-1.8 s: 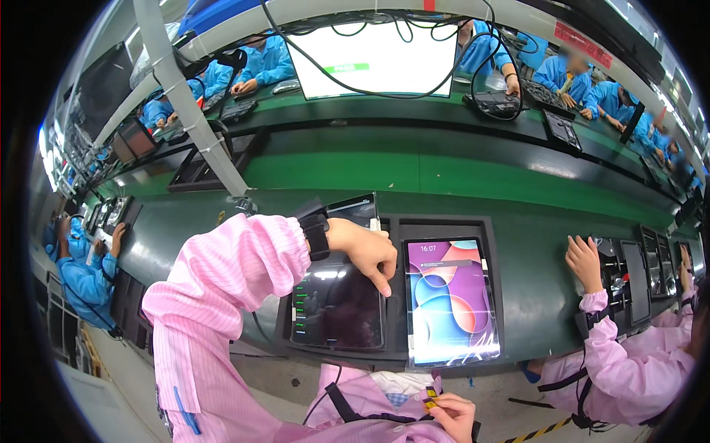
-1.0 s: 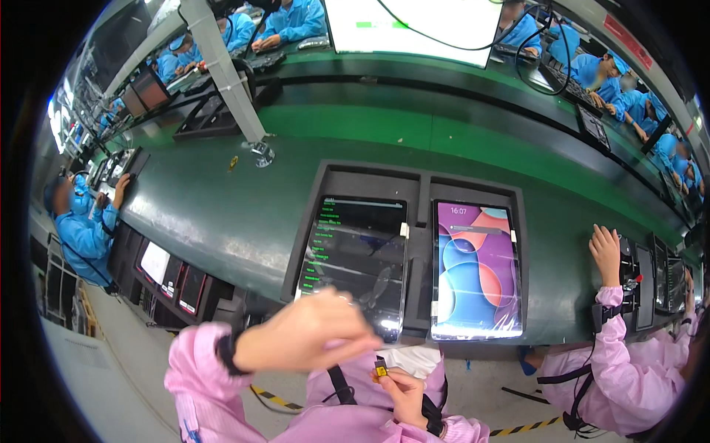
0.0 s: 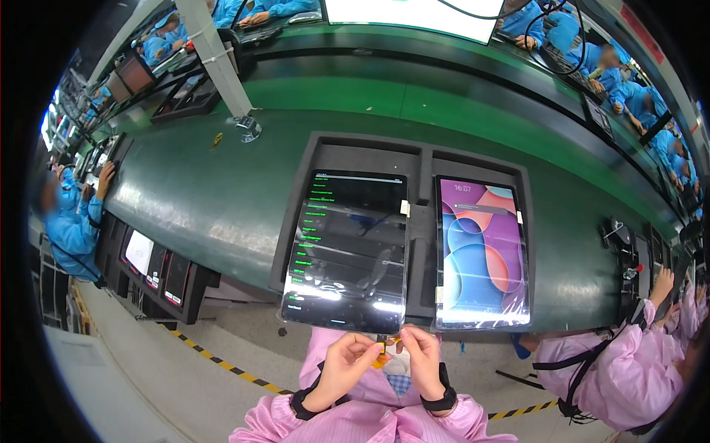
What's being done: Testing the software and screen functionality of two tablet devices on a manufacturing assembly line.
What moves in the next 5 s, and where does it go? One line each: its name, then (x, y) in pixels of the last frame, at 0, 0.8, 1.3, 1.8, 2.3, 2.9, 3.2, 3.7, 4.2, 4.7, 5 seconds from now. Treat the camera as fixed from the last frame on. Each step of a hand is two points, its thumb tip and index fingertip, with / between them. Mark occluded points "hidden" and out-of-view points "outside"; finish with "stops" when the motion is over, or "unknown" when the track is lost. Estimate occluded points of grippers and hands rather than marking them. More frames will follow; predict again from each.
memory card with yellow tab: (379, 354) (380, 348) (382, 345) (383, 342) stops
memory card with yellow tab: (395, 341) (392, 339) (391, 337) (392, 339) (509, 342) (562, 288) (540, 330) (513, 333) (510, 327) (505, 327) (503, 326)
left hand: (377, 349)/(375, 347) (365, 359)/(363, 347) (374, 342)/(381, 328) (373, 345)/(382, 332) (361, 350)/(355, 323) (316, 357)/(329, 344) (379, 366)/(401, 361) unknown
right hand: (398, 335)/(388, 333) (395, 336)/(392, 332) (393, 335)/(394, 330) (395, 337)/(396, 332) (487, 358)/(489, 351) (550, 298)/(557, 285) (539, 338)/(538, 332) (513, 340)/(523, 336) (509, 332)/(525, 318) (502, 333)/(521, 306) (499, 332)/(517, 307)

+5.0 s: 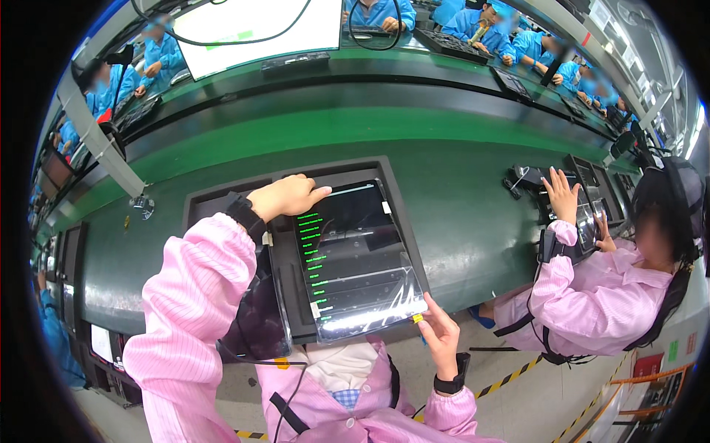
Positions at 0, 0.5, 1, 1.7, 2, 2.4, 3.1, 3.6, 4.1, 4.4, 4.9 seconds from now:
left hand: (327, 190)/(310, 192) (333, 184)/(305, 197) (333, 177)/(307, 192) (185, 363)/(185, 337) (206, 355)/(211, 334) (146, 250)/(157, 239) (178, 208)/(195, 211) (177, 209)/(193, 212) (199, 226)/(211, 229) (186, 221)/(208, 228) (199, 228)/(215, 236)
right hand: (416, 325)/(426, 295) (414, 319)/(425, 294) (422, 320)/(433, 296) (378, 322)/(359, 299) (421, 290)/(414, 265) (425, 195)/(422, 179) (392, 178)/(381, 169) (389, 181)/(376, 179) (387, 191)/(375, 200) (389, 191)/(375, 193) (383, 199)/(372, 206)

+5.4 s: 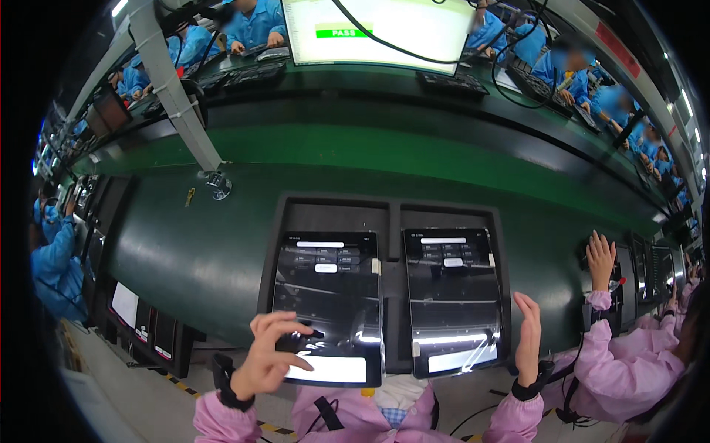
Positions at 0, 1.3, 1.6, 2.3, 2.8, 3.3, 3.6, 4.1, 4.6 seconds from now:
memory card with yellow tab: hidden hidden hidden hidden hidden hidden (482, 368) (490, 380) (381, 397)
left hand: (295, 364)/(312, 366) (304, 331)/(315, 313) (312, 318)/(316, 302) (350, 322)/(355, 304) (331, 347)/(346, 321) (436, 401)/(435, 363) (437, 398)/(436, 360) (440, 397)/(438, 358) (352, 387)/(343, 345)
right hand: (525, 320)/(512, 302) (492, 335)/(490, 321) (472, 323)/(465, 306) (498, 314)/(490, 298) (492, 316)/(488, 297) (513, 354)/(508, 355) (502, 358)/(487, 368) (497, 381)/(481, 388) (385, 392)/(371, 390)

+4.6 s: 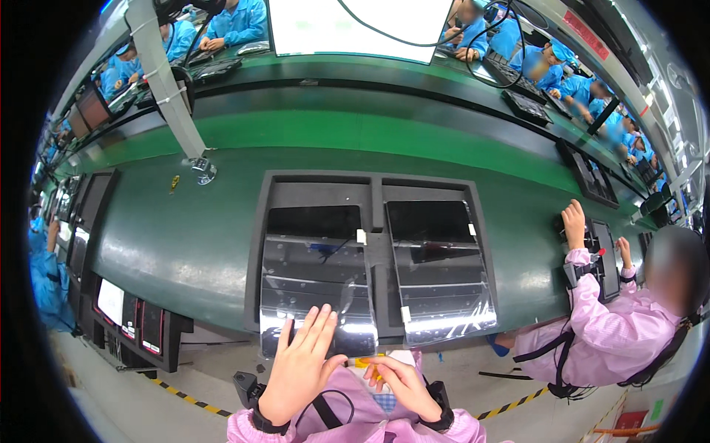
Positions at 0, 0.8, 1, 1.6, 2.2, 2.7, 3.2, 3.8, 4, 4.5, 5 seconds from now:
black tablet with protective film: (316, 279) (317, 278) (313, 263) (311, 214) (321, 132) (326, 112) (317, 108) (305, 102) (304, 100) (288, 101) (240, 100)
black tablet with protective film: (439, 271) (438, 271) (437, 267) (426, 222) (412, 141) (403, 115) (391, 107) (380, 100) (380, 98) (358, 97) (319, 92)
black two-slot foam tray: (378, 249) (378, 249) (378, 248) (370, 209) (366, 134) (368, 114) (357, 109) (343, 104) (341, 101) (324, 100) (272, 97)
memory card with yellow tab: (362, 362) (489, 309) (478, 286) (457, 227) (435, 142) (433, 115) (424, 117) (393, 119) (403, 117) (398, 119) (422, 128)
memory card with yellow tab: (375, 372) (488, 309) (477, 285) (455, 226) (434, 143) (433, 118) (425, 120) (393, 123) (403, 121) (399, 123) (424, 132)
left hand: (346, 361)/(334, 316) (339, 366)/(351, 335) (331, 348)/(344, 316) (319, 284)/(328, 248) (323, 171)/(319, 146) (329, 138)/(326, 117) (317, 131)/(314, 131) (359, 147)/(359, 139) (368, 153)/(369, 143) (331, 128)/(329, 122) (252, 126)/(241, 111)
right hand: (379, 366)/(364, 365) (476, 319)/(469, 324) (471, 293)/(464, 300) (447, 237)/(448, 244) (428, 148)/(431, 159) (428, 121)/(429, 132) (419, 124)/(419, 133) (388, 129)/(391, 138) (396, 126)/(396, 134) (394, 128)/(394, 138) (419, 135)/(412, 139)

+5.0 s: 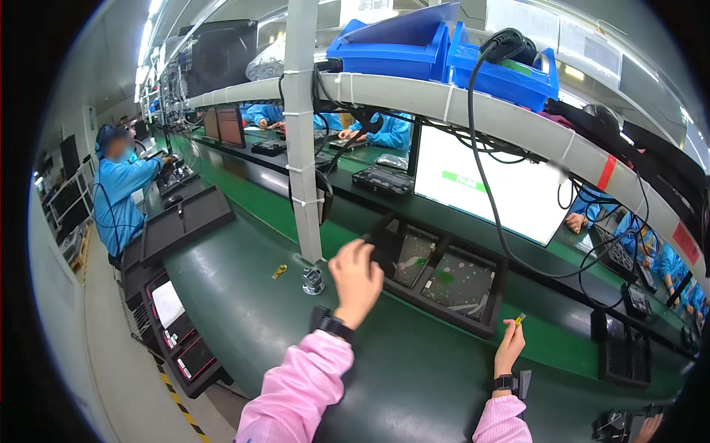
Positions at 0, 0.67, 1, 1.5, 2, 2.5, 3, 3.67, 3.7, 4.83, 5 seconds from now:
memory card with yellow tab: (518, 320) (500, 347) (498, 353) (496, 355) (507, 381) (565, 390) (563, 392) (587, 407) (588, 410) (504, 426) (520, 440)
memory card with yellow tab: (518, 320) (500, 347) (498, 353) (496, 355) (507, 381) (565, 390) (563, 392) (587, 407) (588, 410) (504, 426) (520, 440)
black two-slot foam tray: (622, 349) (622, 349) (622, 349) (622, 349) (622, 349) (622, 349) (600, 341) (557, 362) (551, 366) (418, 419) (420, 419)
black tablet with protective film: (612, 344) (612, 344) (612, 344) (612, 344) (612, 344) (612, 344) (587, 335) (534, 357) (528, 359) (372, 406) (373, 405)
black tablet with protective film: (636, 354) (636, 354) (636, 354) (636, 354) (636, 354) (636, 354) (622, 349) (587, 366) (582, 369) (466, 432) (467, 432)
left hand: (373, 268)/(368, 250) (321, 287)/(310, 262) (321, 287)/(310, 265) (321, 287)/(308, 264) (416, 331)/(422, 323) (544, 370)/(546, 364) (559, 364)/(562, 356) (484, 396)/(490, 387) (469, 401)/(476, 393) (356, 407)/(377, 396) (401, 439)/(415, 422)
right hand: (513, 323)/(506, 324) (494, 351)/(487, 354) (491, 359)/(485, 362) (490, 361)/(483, 363) (502, 387)/(495, 387) (560, 393)/(549, 391) (557, 395)/(548, 394) (581, 409)/(570, 407) (583, 412)/(572, 409) (497, 433)/(495, 428) outside

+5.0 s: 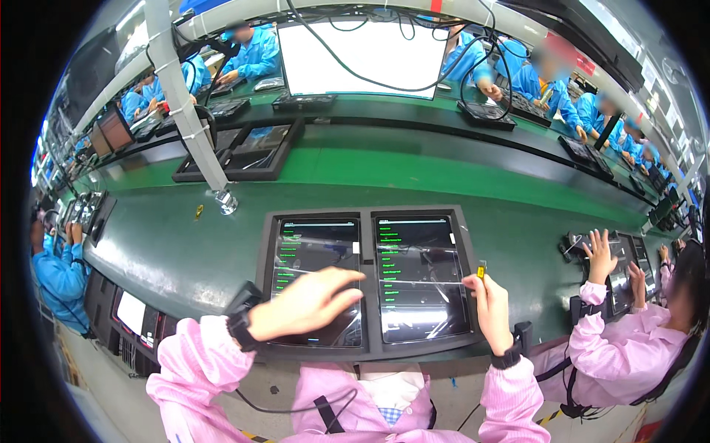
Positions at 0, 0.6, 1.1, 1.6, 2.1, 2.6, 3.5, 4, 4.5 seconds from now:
memory card with yellow tab: (480, 270) (474, 283) (499, 283) (536, 330) (489, 375) (494, 366) (364, 390) (358, 375) (355, 376)
memory card with yellow tab: (480, 270) (474, 283) (499, 283) (536, 330) (489, 375) (494, 366) (364, 390) (354, 376) (352, 376)
black tablet with protective film: (316, 281) (316, 281) (316, 281) (316, 281) (316, 281) (317, 279) (318, 296) stops
black tablet with protective film: (423, 278) (420, 279) (427, 285) (426, 300) stops
left hand: (352, 297)/(359, 277) (396, 292)/(384, 280) (376, 282)/(384, 287) (357, 285)/(361, 270) (367, 306)/(356, 292) (355, 311)/(339, 294) (321, 357)/(322, 342) (295, 420)/(288, 398) (309, 420)/(304, 399)
right hand: (475, 281)/(468, 281) (474, 290)/(465, 284) (497, 290)/(480, 283) (532, 337)/(516, 337) (489, 378)/(475, 377) (493, 370)/(477, 371) (364, 400)/(352, 406) (358, 383)/(342, 392) (354, 385)/(337, 388)

